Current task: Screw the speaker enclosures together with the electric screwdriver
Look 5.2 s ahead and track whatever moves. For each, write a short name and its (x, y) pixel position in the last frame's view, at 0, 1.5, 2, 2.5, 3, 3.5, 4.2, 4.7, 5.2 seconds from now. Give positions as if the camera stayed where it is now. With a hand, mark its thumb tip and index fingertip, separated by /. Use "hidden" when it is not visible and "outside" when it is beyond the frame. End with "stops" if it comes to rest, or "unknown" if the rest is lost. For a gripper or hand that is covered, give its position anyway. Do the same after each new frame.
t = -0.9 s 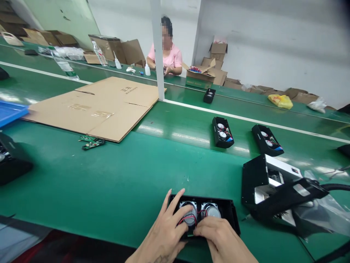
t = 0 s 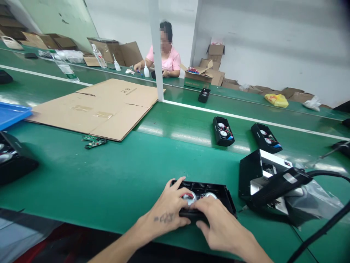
black speaker enclosure: (202, 201) (202, 197) (202, 197) (200, 210) (202, 206) (207, 208) (208, 206) stops
black electric screwdriver: (278, 187) (278, 187) (278, 187) (274, 185) outside (299, 205) (283, 236) (304, 251) outside
left hand: (186, 222)/(189, 212) (194, 211)/(179, 201) (194, 212)/(182, 204) (187, 227)/(182, 222) (195, 223)/(187, 219) (200, 225)/(193, 220) (199, 223)/(195, 219) (200, 221)/(199, 219) (198, 219)/(200, 220)
right hand: (202, 225)/(189, 209) (196, 210)/(198, 206) (196, 211)/(188, 201) (266, 190)/(272, 184) (325, 196)/(340, 202) (275, 195)/(281, 193) (234, 221)/(236, 216) unknown

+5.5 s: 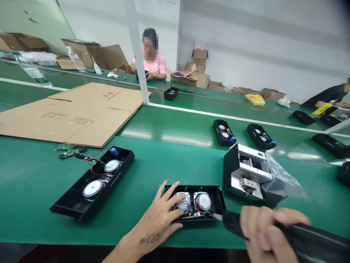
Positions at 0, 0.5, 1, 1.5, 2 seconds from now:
black electric screwdriver: (284, 237) (271, 212) (271, 212) (320, 192) (297, 203)
left hand: (183, 222)/(182, 218) (202, 224)/(198, 212) (205, 216)/(201, 214) (205, 217)/(199, 213) (202, 221)/(198, 214)
right hand: (262, 220)/(270, 215) (247, 197)/(254, 197) (248, 197)/(254, 197) (287, 173)/(299, 179) (267, 190)/(273, 187)

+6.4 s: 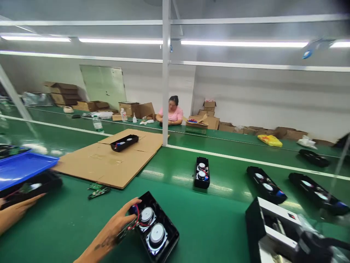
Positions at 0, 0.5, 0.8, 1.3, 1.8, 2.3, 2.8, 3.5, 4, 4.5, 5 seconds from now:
black speaker enclosure: (154, 228) (185, 261) outside outside outside outside outside outside outside outside outside
black electric screwdriver: (312, 247) (312, 247) (312, 247) (312, 247) (312, 247) (312, 247) (312, 247) (312, 247) (312, 247) (312, 247) (295, 254)
green circuit board: (126, 231) (151, 246) (172, 258) outside hidden hidden hidden hidden hidden hidden outside

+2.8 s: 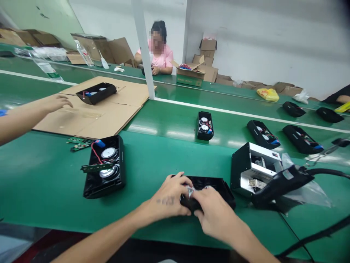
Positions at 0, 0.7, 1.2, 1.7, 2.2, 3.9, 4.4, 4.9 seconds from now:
black speaker enclosure: (202, 194) (197, 195) (198, 194) (202, 194) (199, 205) (202, 201) stops
black electric screwdriver: (280, 186) (280, 186) (280, 186) (280, 186) (277, 184) (268, 229) hidden hidden
left hand: (186, 218)/(187, 206) (191, 207)/(184, 195) (191, 208)/(184, 196) (191, 215)/(185, 204) (186, 223)/(181, 215) (191, 221)/(188, 214) (193, 216)/(193, 212) (190, 221)/(192, 214)
right hand: (199, 213)/(191, 204) (193, 206)/(195, 196) (192, 204)/(195, 202) (197, 208)/(191, 200) (268, 183)/(270, 183) (229, 221)/(230, 215) unknown

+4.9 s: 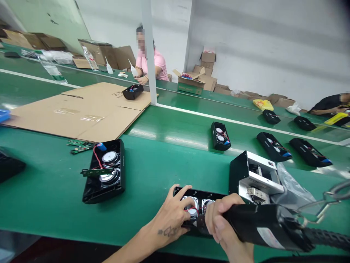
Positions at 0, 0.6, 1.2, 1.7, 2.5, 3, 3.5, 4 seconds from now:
black electric screwdriver: hidden outside (323, 215) (340, 210) outside outside (303, 192) (340, 261)

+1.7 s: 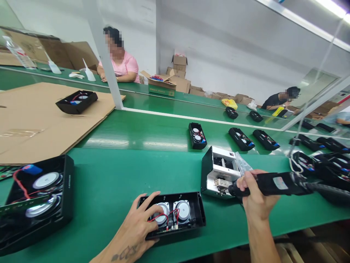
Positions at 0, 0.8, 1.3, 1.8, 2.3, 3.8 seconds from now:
black electric screwdriver: (268, 184) (293, 197) (277, 197) (248, 175) (262, 228) (225, 231)
right hand: (245, 172)/(253, 174) (267, 184)/(275, 181) (250, 182)/(259, 180) (229, 169)/(236, 170) (242, 213)/(247, 208) (203, 221)/(206, 219)

